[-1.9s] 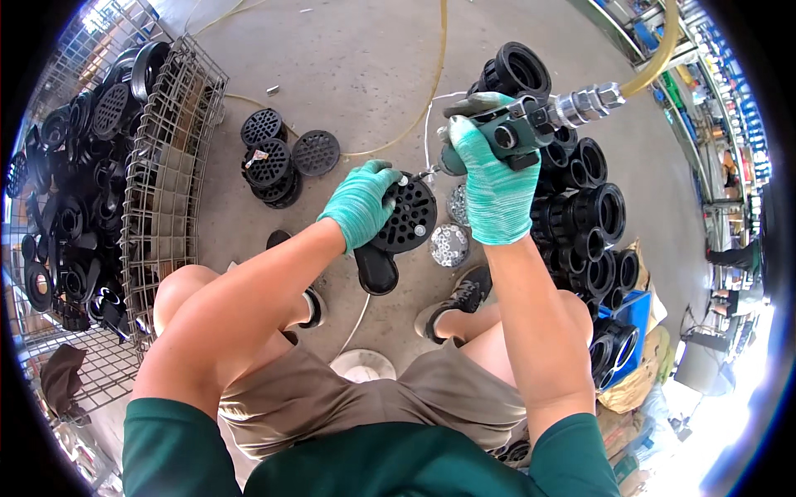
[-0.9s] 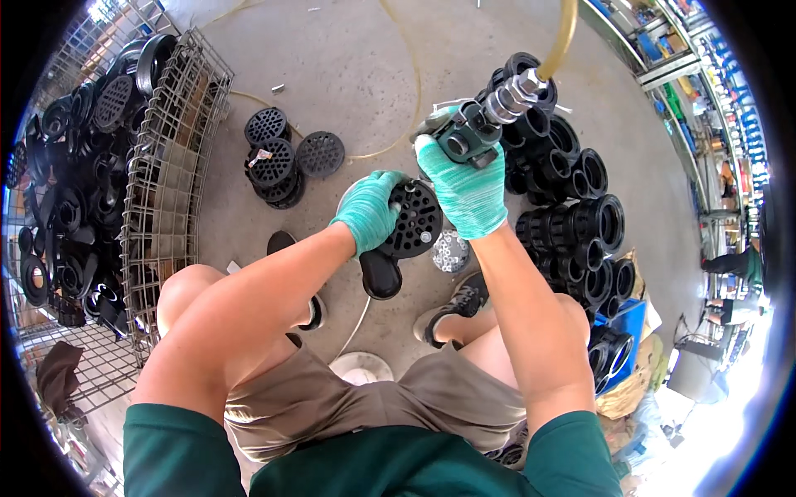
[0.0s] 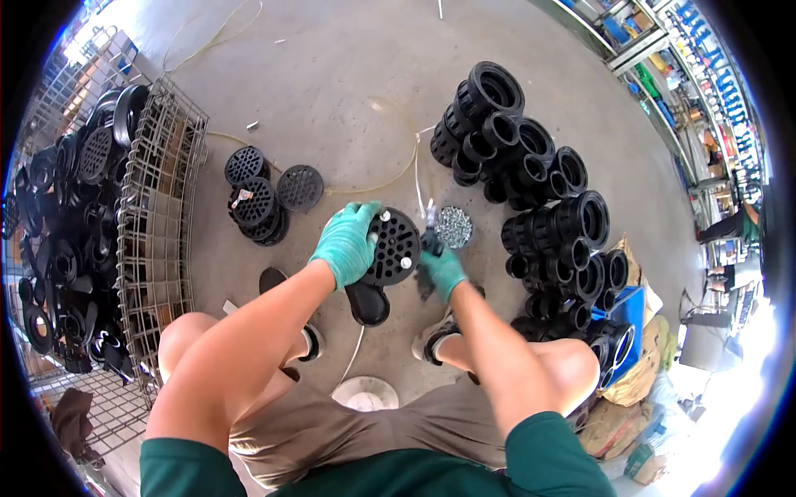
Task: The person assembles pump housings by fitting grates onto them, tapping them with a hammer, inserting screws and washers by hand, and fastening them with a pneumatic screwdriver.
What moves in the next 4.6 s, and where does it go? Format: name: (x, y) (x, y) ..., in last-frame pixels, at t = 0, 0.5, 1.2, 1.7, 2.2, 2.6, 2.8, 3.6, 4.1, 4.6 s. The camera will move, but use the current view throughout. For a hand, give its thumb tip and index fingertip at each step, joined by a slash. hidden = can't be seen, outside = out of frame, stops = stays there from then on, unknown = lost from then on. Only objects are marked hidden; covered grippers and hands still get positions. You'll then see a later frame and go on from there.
green pneumatic screwdriver: (429, 252) (380, 291) (400, 278) (401, 291) (401, 304) stops
black pump housing with screwed-on grate: (384, 256) (363, 265) (372, 258) (418, 287) (551, 217) (551, 140) (550, 139) (551, 137) (544, 128) (544, 128)
left hand: (369, 233)/(377, 205) (352, 240)/(362, 209) (389, 278)/(396, 204) (423, 299)/(407, 205) (415, 294)/(427, 241) (405, 285)/(410, 240) (406, 282)/(410, 238) (399, 302)/(416, 258) (372, 315)/(375, 286) (314, 225)/(301, 190)
right hand: (414, 251)/(417, 246) (382, 299)/(390, 287) (404, 274)/(396, 272) (450, 341)/(428, 292) (552, 260)/(560, 227) (562, 158)/(564, 147) (556, 152)/(554, 146) (567, 132)/(576, 135) (500, 271)/(497, 252) (462, 263)/(455, 239)

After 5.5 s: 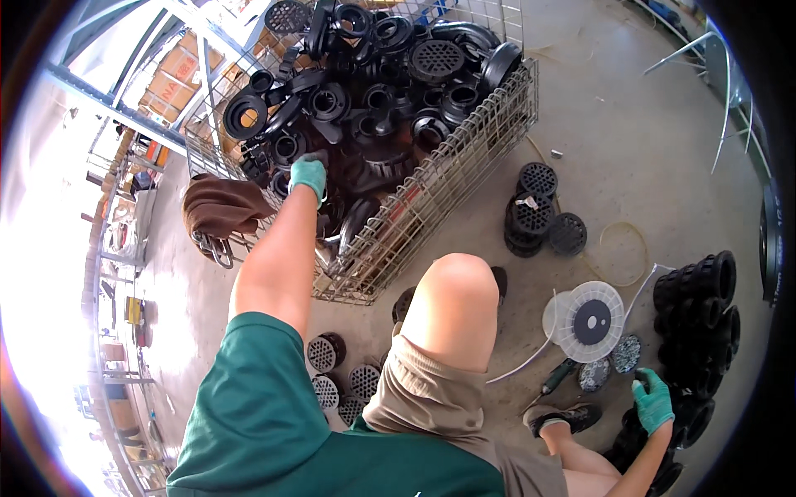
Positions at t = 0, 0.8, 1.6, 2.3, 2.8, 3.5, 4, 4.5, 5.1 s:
black pump housing: hidden (342, 219) (383, 62) (586, 347) (581, 333) stops
round black perforated grate: (567, 234) (567, 234) (567, 234) (567, 234) (567, 234) (567, 234) (569, 231) (574, 237) (626, 263)
left hand: (320, 161)/(324, 153) (357, 208)/(341, 196) (352, 44)/(344, 17) (601, 311)/(602, 295) (588, 298)/(586, 280) (573, 261)/(564, 247) (557, 246)/(576, 208) (565, 250)/(586, 217) (610, 307)/(639, 208)
right hand: (636, 386)/(639, 372) (635, 387)/(639, 374) (638, 384)/(645, 368) (563, 358)/(566, 355) (558, 353)/(572, 356) (590, 372)/(601, 365) (610, 397)/(611, 397) (642, 437)/(638, 425) (582, 479)/(587, 460)

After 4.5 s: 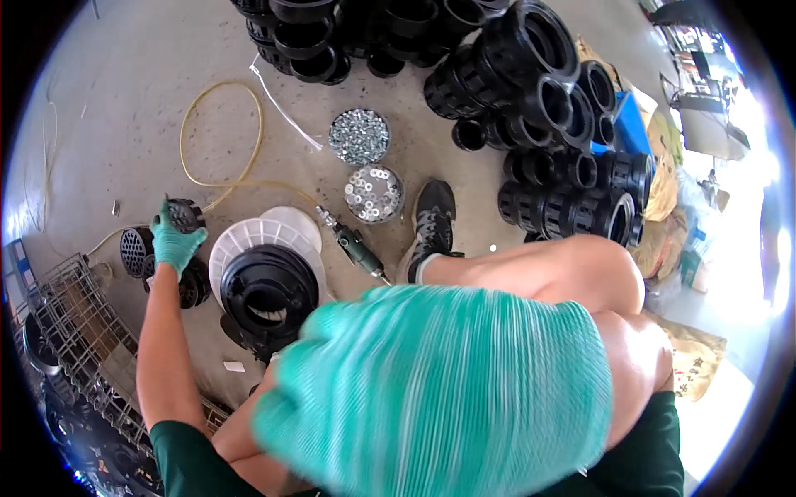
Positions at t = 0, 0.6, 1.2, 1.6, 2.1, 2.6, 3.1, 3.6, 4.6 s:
round black perforated grate: (184, 217) (132, 420) (165, 376) (169, 387) (160, 374) (243, 345) (258, 306) (266, 309) (270, 287)
left hand: (200, 229)/(165, 193) (188, 436)/(67, 350) (232, 388)/(119, 322) (240, 403)/(136, 332) (212, 386)/(110, 313) (282, 361)/(195, 286) (280, 357)/(180, 269) (299, 360)/(225, 306) (286, 339)/(220, 287)
right hand: (467, 366)/(442, 325) (478, 446)/(454, 419) (444, 487)/(425, 469) outside/(417, 481) outside/(391, 493) (381, 350)/(365, 327) (288, 278)/(270, 237) (272, 271)/(258, 239) (285, 261)/(290, 230)

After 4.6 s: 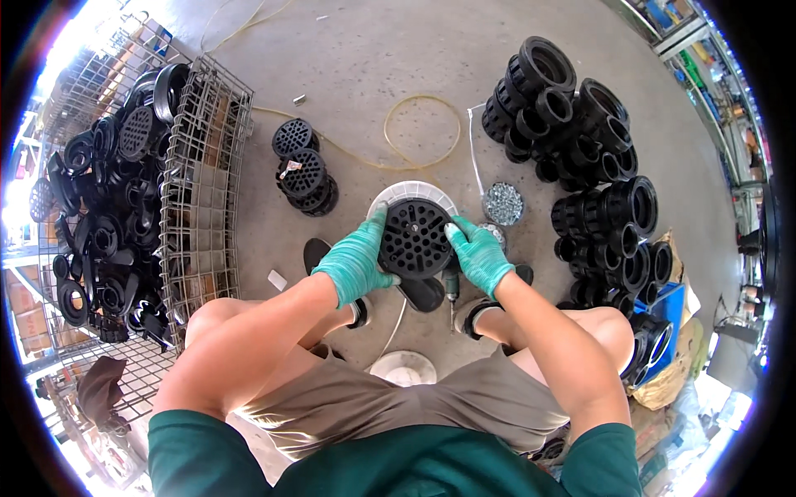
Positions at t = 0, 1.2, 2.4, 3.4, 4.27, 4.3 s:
left hand: (391, 277)/(378, 210) (408, 273)/(388, 203) (402, 230)/(381, 196) (399, 249)/(412, 194) (381, 261)/(398, 208) (373, 270)/(392, 220)
right hand: (447, 228)/(452, 218) (450, 247)/(460, 235) (427, 305)/(436, 277) (688, 332)/(689, 311) (519, 245)/(518, 234) (517, 243)/(517, 233)

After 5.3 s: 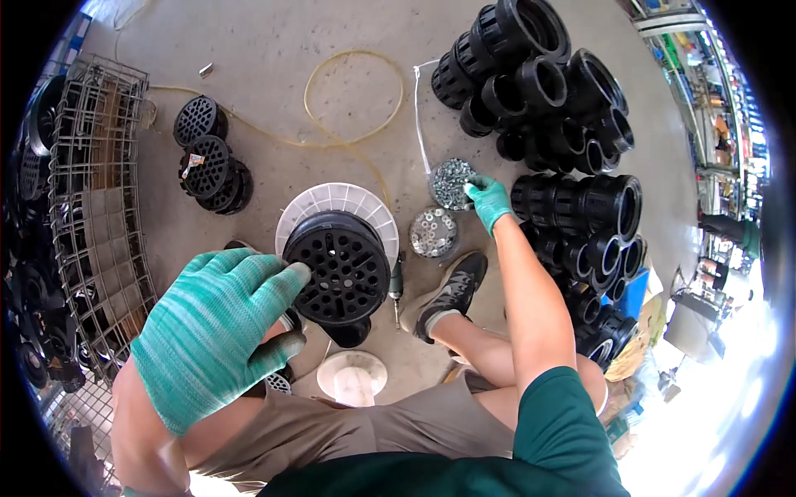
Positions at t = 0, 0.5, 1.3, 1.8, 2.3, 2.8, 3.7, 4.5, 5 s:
handful of silver screws: (469, 185) (477, 235) (396, 339) (354, 321) (318, 303) (276, 302) (293, 317) (287, 299) (295, 280)
handful of silver washers: hidden hidden hidden hidden hidden (439, 225) (460, 250) (443, 229) (449, 231)
left hand: (295, 343)/(298, 276) (372, 279)/(410, 266) (394, 344)/(429, 304) (366, 339)/(386, 288) (307, 314)/(326, 273) (284, 314)/(282, 278) (282, 324)/(300, 292) (287, 302)/(290, 270) (281, 282)/(313, 255)
right hand: (465, 184)/(464, 179) (482, 250)/(481, 233) (498, 283)/(491, 262) (498, 225)/(502, 210) (440, 246)/(444, 231) (430, 233)/(433, 221) (467, 245)/(467, 237) (434, 234)/(449, 227) (446, 229)/(445, 229)

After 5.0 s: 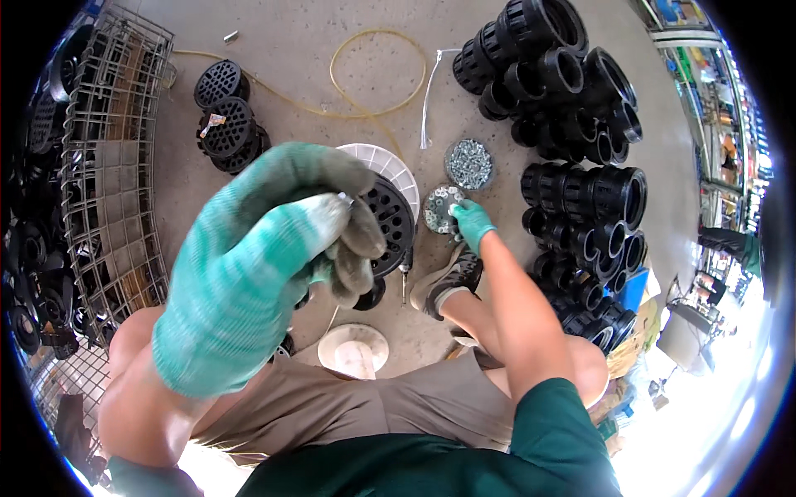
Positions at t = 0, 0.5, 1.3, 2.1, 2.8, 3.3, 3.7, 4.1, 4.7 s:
handful of silver screws: (343, 199) (393, 260) (392, 264) (413, 249) (380, 276) (411, 238) (366, 253) (396, 257) (410, 258)
handful of silver washers: (453, 209) (432, 293) (392, 299) (430, 256) (383, 287) (425, 231) (428, 240) (417, 260) (415, 258)
left hand: (337, 191)/(358, 181) (393, 224)/(418, 221) (389, 227)/(412, 217) (403, 248)/(420, 225) (391, 233)/(423, 218) (405, 245)/(405, 220) (416, 262)/(411, 224) (425, 283)/(416, 227) (392, 271)/(393, 242)
right hand: (449, 207)/(448, 207) (445, 306)/(444, 275) (413, 318)/(417, 282) (444, 254)/(440, 238) (406, 292)/(408, 273) (438, 241)/(433, 229) (441, 245)/(436, 225) (445, 266)/(427, 236) (434, 249)/(423, 226)

